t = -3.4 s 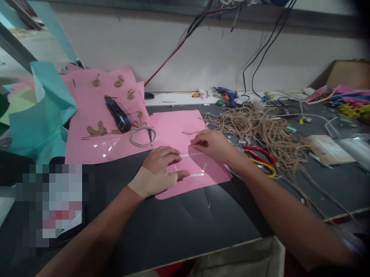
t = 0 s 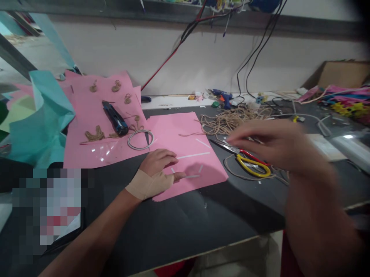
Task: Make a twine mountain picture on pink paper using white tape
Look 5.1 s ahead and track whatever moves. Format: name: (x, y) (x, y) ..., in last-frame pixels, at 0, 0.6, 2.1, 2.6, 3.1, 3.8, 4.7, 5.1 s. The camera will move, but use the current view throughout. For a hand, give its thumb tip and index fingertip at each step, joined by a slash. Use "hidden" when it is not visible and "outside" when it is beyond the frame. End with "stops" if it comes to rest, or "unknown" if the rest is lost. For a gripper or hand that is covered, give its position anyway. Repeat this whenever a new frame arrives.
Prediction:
right hand: (222, 136)/(219, 137) (210, 145)/(206, 148) stops

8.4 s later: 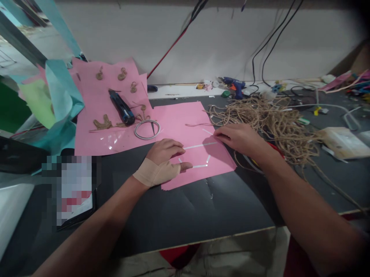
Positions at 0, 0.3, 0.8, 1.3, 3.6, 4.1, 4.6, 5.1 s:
length of brown twine: (199, 125) (199, 125) (199, 125) (199, 125) (199, 125) (206, 119) (210, 125) (216, 133)
left hand: (193, 167)/(187, 155) (194, 168)/(187, 154) (194, 168)/(185, 154) (194, 173)/(185, 156) (215, 208)/(210, 174) (205, 201)/(197, 172) (205, 199)/(198, 170) (204, 184)/(194, 157)
right hand: (218, 136)/(213, 136) (217, 137)/(216, 137) (216, 135)/(214, 136) (217, 130)/(215, 128) (238, 121)/(237, 116) (223, 110)/(225, 111) unknown

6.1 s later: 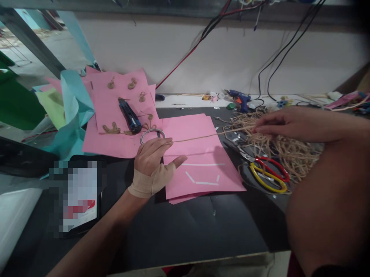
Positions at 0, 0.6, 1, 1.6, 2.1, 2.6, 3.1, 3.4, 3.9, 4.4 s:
length of brown twine: (207, 136) (208, 141) (201, 146) (193, 142) (194, 156) (180, 152) (171, 149) (170, 152) stops
left hand: (184, 157)/(177, 146) (188, 164)/(177, 147) (191, 172)/(182, 146) (193, 173)/(186, 152) (195, 179)/(189, 160) (187, 173)/(180, 162) (172, 187)/(172, 165) (176, 183)/(173, 167) (176, 180)/(171, 159) (178, 180)/(170, 160)

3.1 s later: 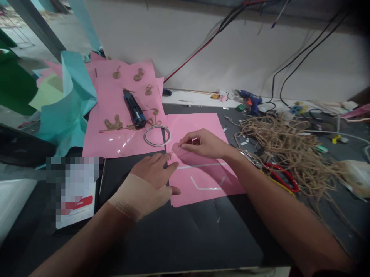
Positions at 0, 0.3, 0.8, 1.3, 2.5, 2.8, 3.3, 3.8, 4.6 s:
length of brown twine: (176, 148) (175, 151) (177, 152) (176, 153) (180, 150) (185, 148) (186, 145) (188, 142) (192, 140)
left hand: (175, 188)/(176, 165) (179, 184)/(177, 167) (180, 181)/(176, 159) (181, 181)/(174, 159) (184, 179)/(177, 162) (184, 176)/(179, 162) (192, 175)/(181, 152) (191, 173)/(181, 153) (198, 164)/(187, 148)
right hand: (182, 147)/(180, 148) (178, 148)/(178, 149) (181, 151)/(181, 151) (182, 150)/(183, 150) (188, 143)/(189, 141) (194, 145)/(196, 142) (191, 135)/(196, 137) (194, 132)/(198, 133) (196, 134)/(199, 135)

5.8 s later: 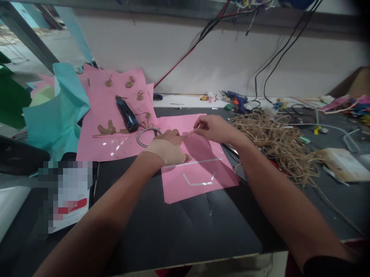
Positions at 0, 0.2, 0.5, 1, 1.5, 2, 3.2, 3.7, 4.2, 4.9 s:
length of brown twine: (187, 135) (190, 134) (192, 138) (189, 137) (187, 136) (187, 138) (195, 144) (196, 146) (197, 149) (197, 149)
left hand: (189, 157)/(188, 137) (189, 157)/(188, 140) (189, 155)/(187, 141) (190, 154)/(185, 143) (191, 155)/(184, 143) (191, 155)/(184, 144) (193, 159)/(188, 147) (191, 168)/(194, 148) (194, 172)/(196, 150) (196, 177)/(200, 154)
right hand: (195, 131)/(196, 131) (201, 131)/(200, 131) (202, 138)/(201, 139) (192, 141)/(194, 138) (189, 137)/(190, 137) (190, 139)/(188, 139) (208, 149)/(207, 149) (207, 153)/(203, 153) (206, 156)/(201, 156) (211, 156)/(206, 156)

